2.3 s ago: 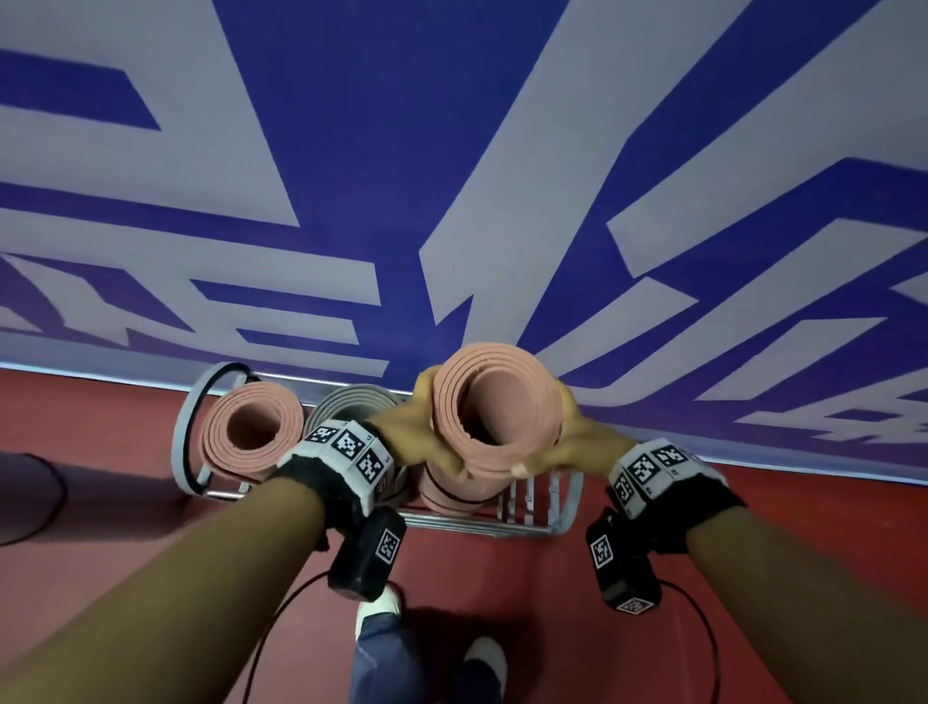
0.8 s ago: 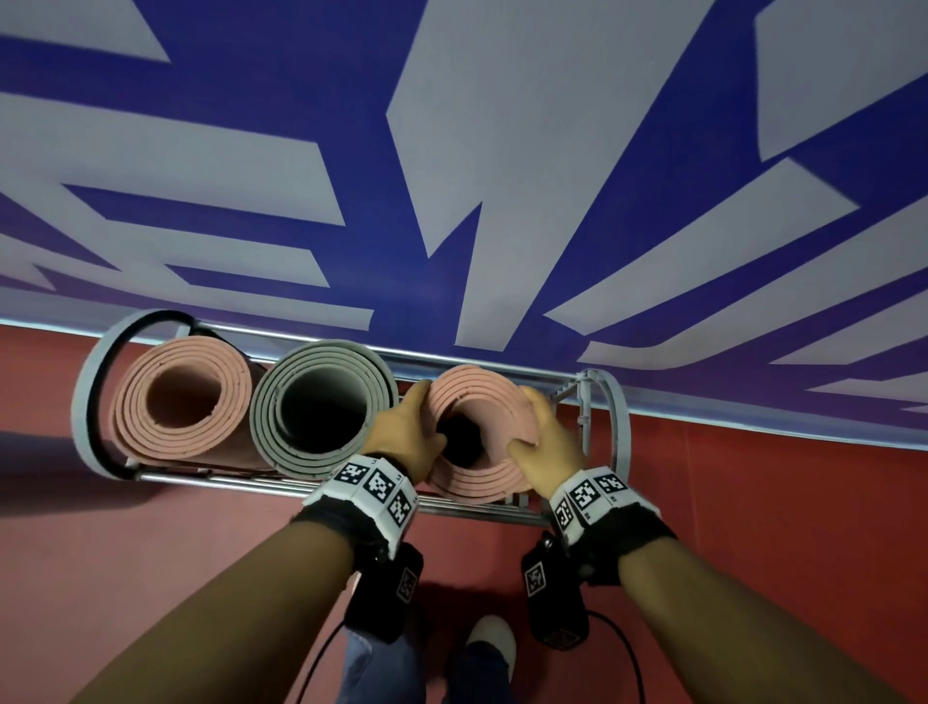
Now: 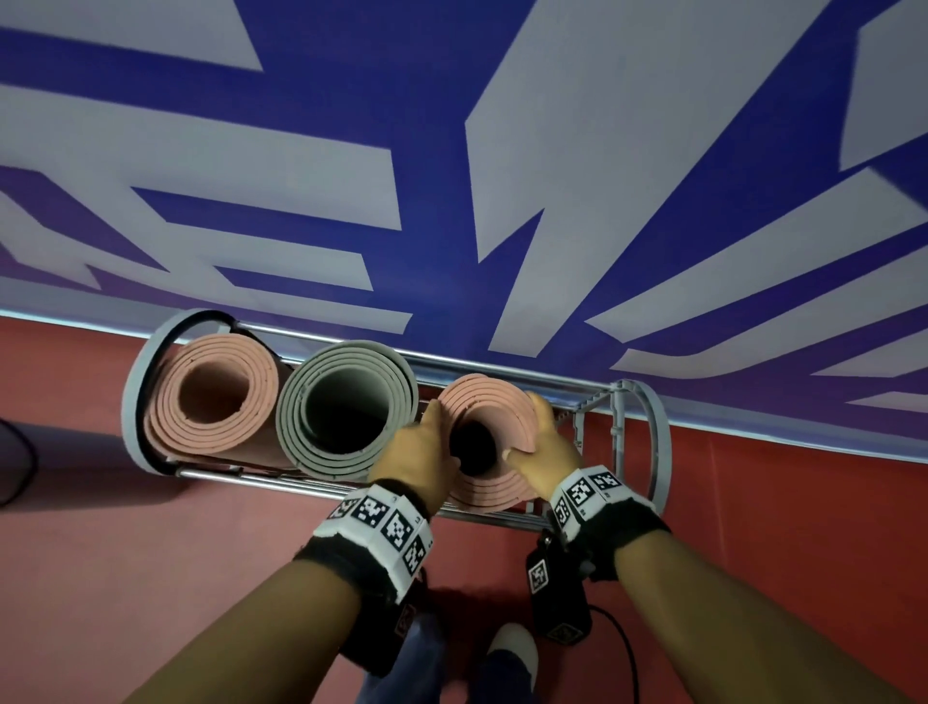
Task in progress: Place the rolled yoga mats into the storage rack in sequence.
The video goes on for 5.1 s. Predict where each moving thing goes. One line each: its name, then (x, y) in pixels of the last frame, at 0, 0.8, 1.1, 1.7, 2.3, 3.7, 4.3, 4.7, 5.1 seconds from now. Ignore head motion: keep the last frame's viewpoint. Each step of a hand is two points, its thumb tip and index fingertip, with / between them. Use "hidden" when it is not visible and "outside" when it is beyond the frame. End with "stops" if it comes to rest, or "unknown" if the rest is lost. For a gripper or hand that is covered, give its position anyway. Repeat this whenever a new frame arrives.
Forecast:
rolled salmon-pink yoga mat: (484, 441) (497, 430) (483, 427) (466, 419) (474, 417) (485, 412) (478, 412) (481, 418) (460, 425)
rolled grey-green yoga mat: (347, 411) (360, 411) (342, 401) (323, 391) (321, 383) (335, 415) (340, 411) (343, 396) (328, 384)
rolled salmon-pink yoga mat: (216, 398) (216, 398) (216, 398) (216, 398) (216, 398) (202, 375) (172, 375) stops
left hand: (449, 453)/(440, 400) (368, 464)/(385, 437) (344, 445)/(378, 418) (330, 445)/(349, 416) (325, 441)/(353, 422) (187, 412)/(223, 401) (315, 492)/(337, 399) (317, 452)/(336, 432) (317, 431)/(328, 424)
right hand: (507, 451)/(530, 389) (438, 490)/(473, 440) (457, 473)/(457, 440) (438, 459)/(434, 421) (452, 465)/(445, 416) (370, 410)/(416, 386) (377, 400)/(432, 360) (413, 458)/(448, 413) (395, 458)/(427, 418)

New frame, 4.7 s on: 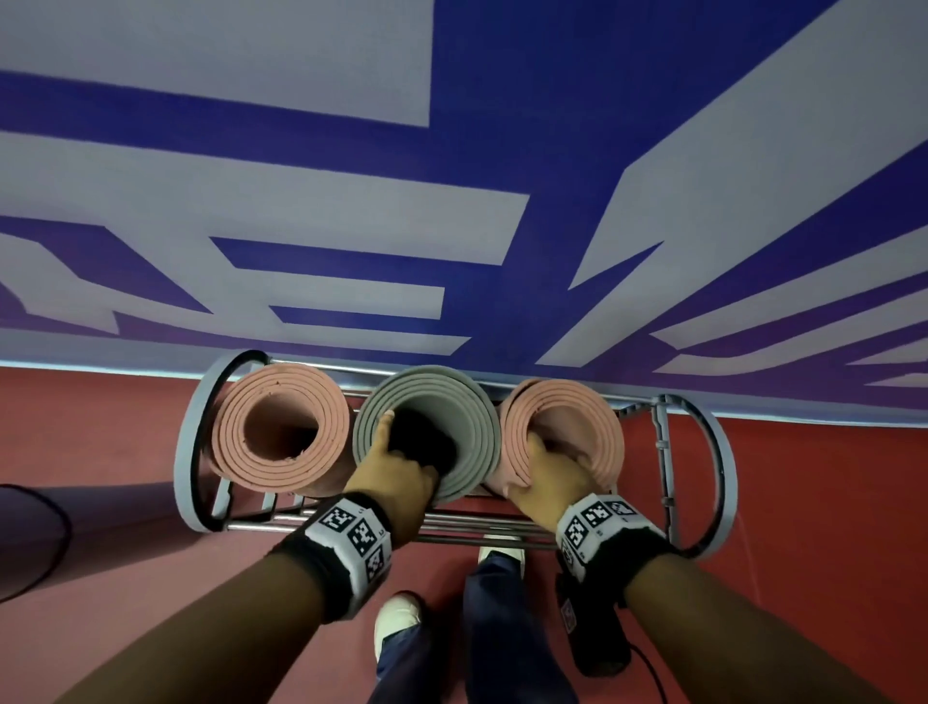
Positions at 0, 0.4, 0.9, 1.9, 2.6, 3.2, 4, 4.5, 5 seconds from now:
rolled salmon-pink yoga mat: (558, 438) (538, 448) (553, 438) (547, 478) stops
rolled lavender yoga mat: (70, 534) (70, 534) (70, 534) (70, 534) (82, 510) (121, 486) (213, 536) (348, 561) (489, 540)
rolled grey-green yoga mat: (426, 433) (407, 421) (436, 436) (419, 453) (423, 480) stops
rolled salmon-pink yoga mat: (281, 428) (281, 428) (281, 428) (291, 460) stops
left hand: (413, 494)/(420, 469) (409, 473)/(412, 463) (446, 447)/(445, 421) (247, 469)/(255, 465) outside outside outside unknown
right hand: (503, 488)/(525, 437) (483, 489)/(504, 443) (508, 461)/(519, 451) (347, 478)/(353, 480) outside outside outside unknown

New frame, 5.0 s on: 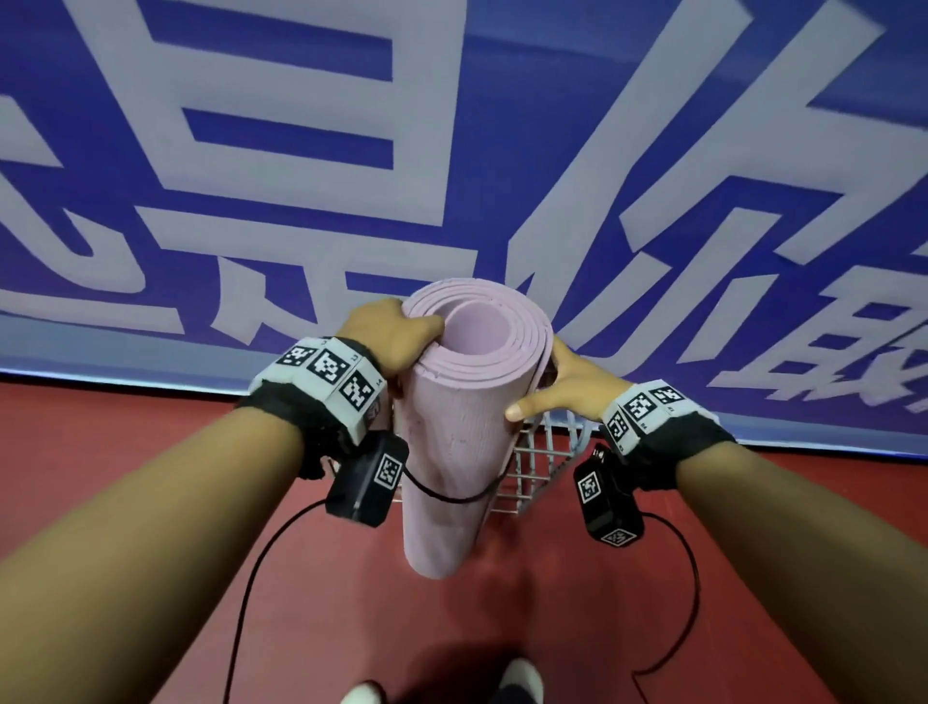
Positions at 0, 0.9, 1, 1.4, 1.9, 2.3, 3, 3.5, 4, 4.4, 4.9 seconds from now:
rolled salmon-pink yoga mat: (495, 395) (495, 395) (495, 395) (495, 395) (495, 395) (495, 395) (500, 388) (488, 392) (481, 416) (498, 407) (523, 408)
rolled lavender yoga mat: (464, 414) (711, 253) (706, 239) (656, 225) (668, 215) (639, 227) (600, 266) (598, 266) (594, 242) (589, 244) (613, 244)
left hand: (441, 326)/(423, 341) (629, 167)/(593, 196) (628, 156)/(598, 186) (606, 139)/(577, 173) (589, 118)/(593, 161) (529, 301)/(531, 293) (515, 377)/(513, 367) (489, 409)/(493, 400) (467, 430)/(464, 422) (512, 427)/(503, 403) (561, 394)/(536, 332)
right hand: (507, 414)/(514, 319) (672, 250)/(659, 183) (676, 235)/(660, 178) (653, 211)/(643, 150) (634, 255)/(657, 193) (617, 240)/(640, 183) (585, 335)/(615, 274) (592, 344)/(605, 299) (575, 313)/(615, 273) (572, 333)/(604, 276) (590, 339)/(616, 298)

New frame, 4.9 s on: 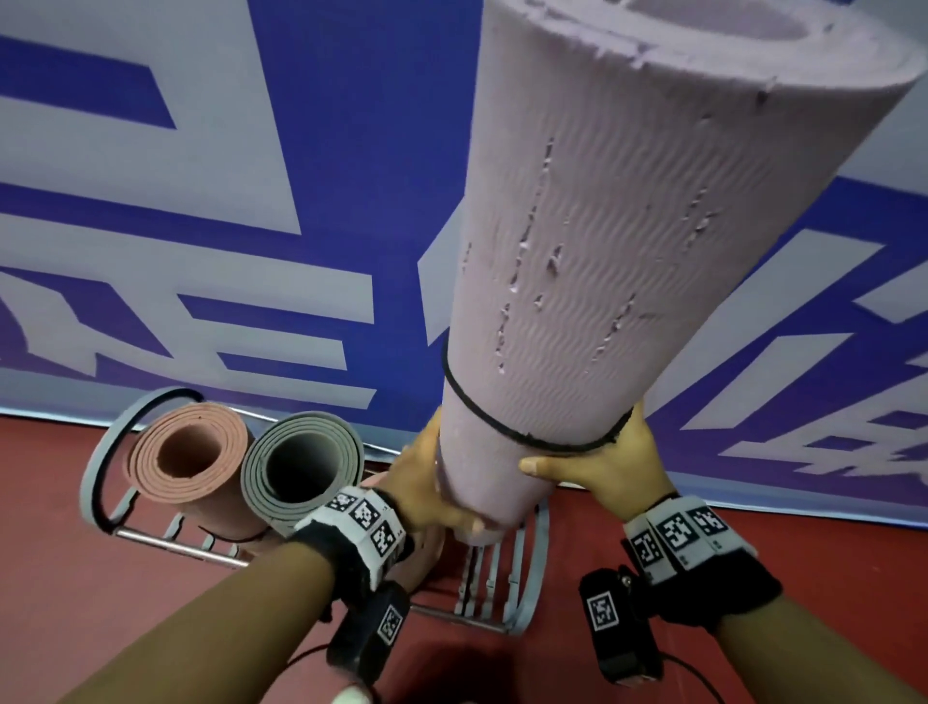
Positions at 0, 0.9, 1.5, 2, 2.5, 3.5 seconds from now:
rolled salmon-pink yoga mat: (418, 554) (393, 503) (386, 502) (379, 507) stops
rolled lavender yoga mat: (573, 298) (562, 338) (508, 368) (534, 358) (495, 400) (496, 419)
left hand: (484, 533)/(460, 410) (405, 520)/(397, 462) (426, 515)/(401, 465) (495, 547)/(434, 420) (474, 581)/(431, 466) (499, 566)/(461, 481)
right hand: (527, 468)/(589, 373) (529, 470)/(575, 386) (520, 516)/(565, 402) (516, 523)/(568, 410) (487, 565)/(526, 465) (507, 529)/(526, 473)

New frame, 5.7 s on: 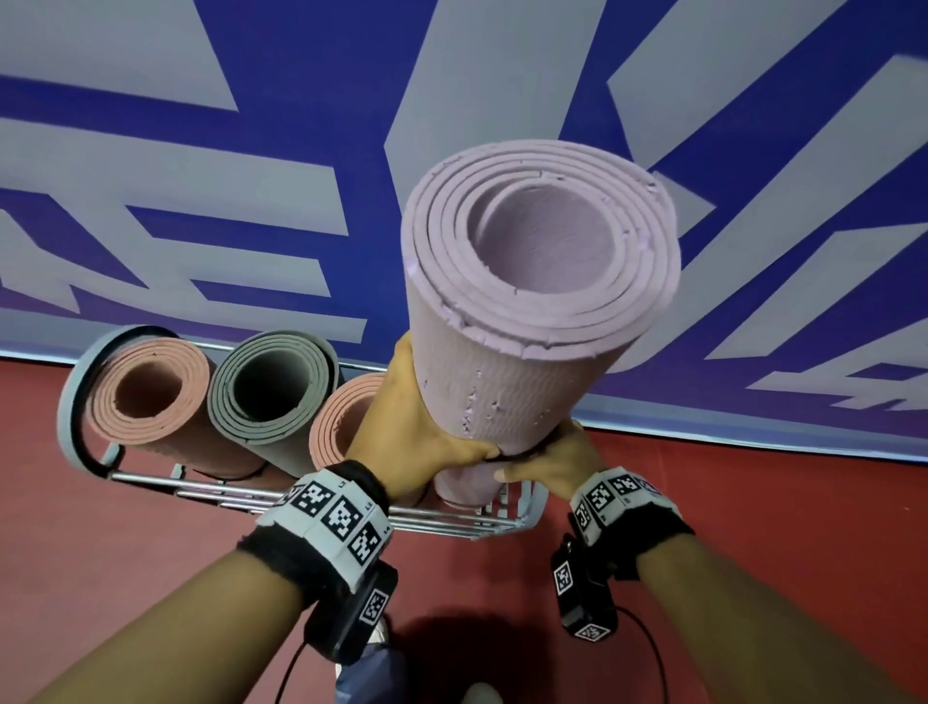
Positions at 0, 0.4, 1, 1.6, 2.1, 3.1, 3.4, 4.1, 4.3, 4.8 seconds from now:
rolled salmon-pink yoga mat: (348, 427) (348, 427) (348, 427) (348, 427) (348, 427) (348, 427) (348, 427) (348, 427) (336, 411) (348, 408)
rolled lavender yoga mat: (519, 327) (524, 333) (503, 370) (507, 376) (497, 394) (487, 453) (487, 443) (484, 448) (491, 427) (491, 427)
left hand: (520, 449)/(459, 329) (509, 454)/(450, 342) (479, 476)/(450, 374) (465, 312)/(458, 286) (472, 346)/(451, 326) (468, 444)/(439, 398) (459, 431)/(439, 390) (333, 399)/(328, 379) (282, 450)/(298, 396) (272, 447)/(298, 421)
right hand: (498, 485)/(522, 426) (488, 477)/(523, 412) (540, 426)/(534, 401) (548, 294)/(532, 291) (525, 350)/(543, 333) (507, 448)/(532, 409) (507, 433)/(535, 389) (438, 410)/(436, 396) (351, 453)/(354, 425) (370, 470)/(354, 414)

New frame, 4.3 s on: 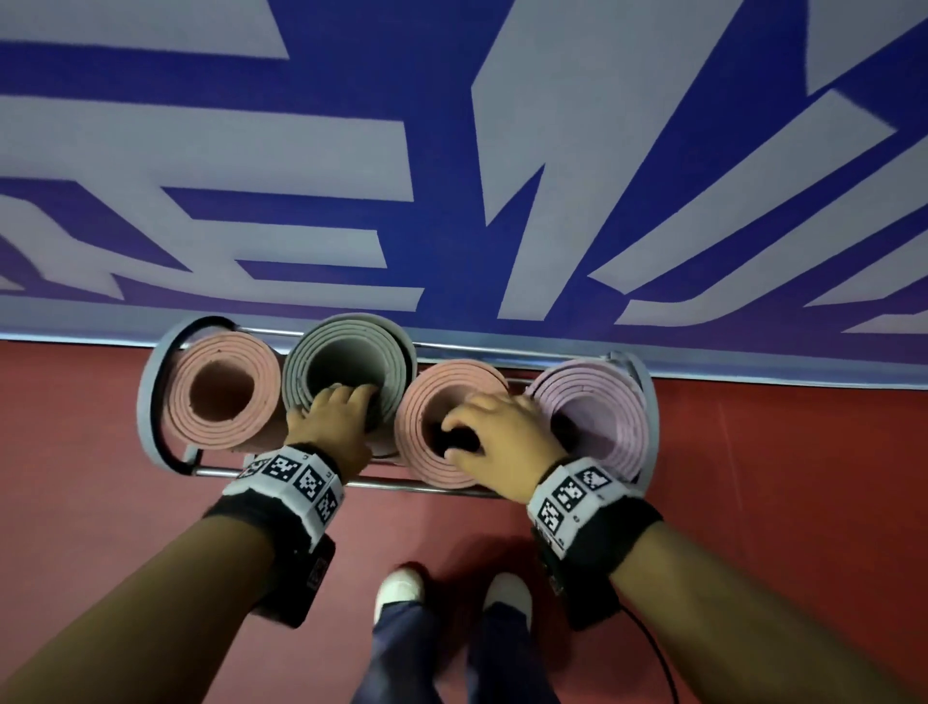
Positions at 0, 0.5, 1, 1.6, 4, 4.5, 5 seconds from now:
rolled salmon-pink yoga mat: (448, 422) (455, 407) (459, 407) (449, 416) (470, 406) (467, 417) (467, 417)
rolled lavender yoga mat: (589, 420) (589, 420) (589, 420) (591, 399) (593, 427) (583, 432) (592, 421)
left hand: (366, 442)/(372, 383) (353, 439)/(373, 408) (328, 463)/(360, 434) (294, 469)/(268, 394) (468, 440)/(461, 435) (428, 429)/(432, 385) (351, 449)/(376, 412)
right hand: (445, 448)/(441, 415) (456, 456)/(432, 398) (487, 445)/(453, 413) (461, 463)/(495, 375) (562, 468)/(574, 442) (542, 449)/(568, 433) (494, 418)/(565, 396)

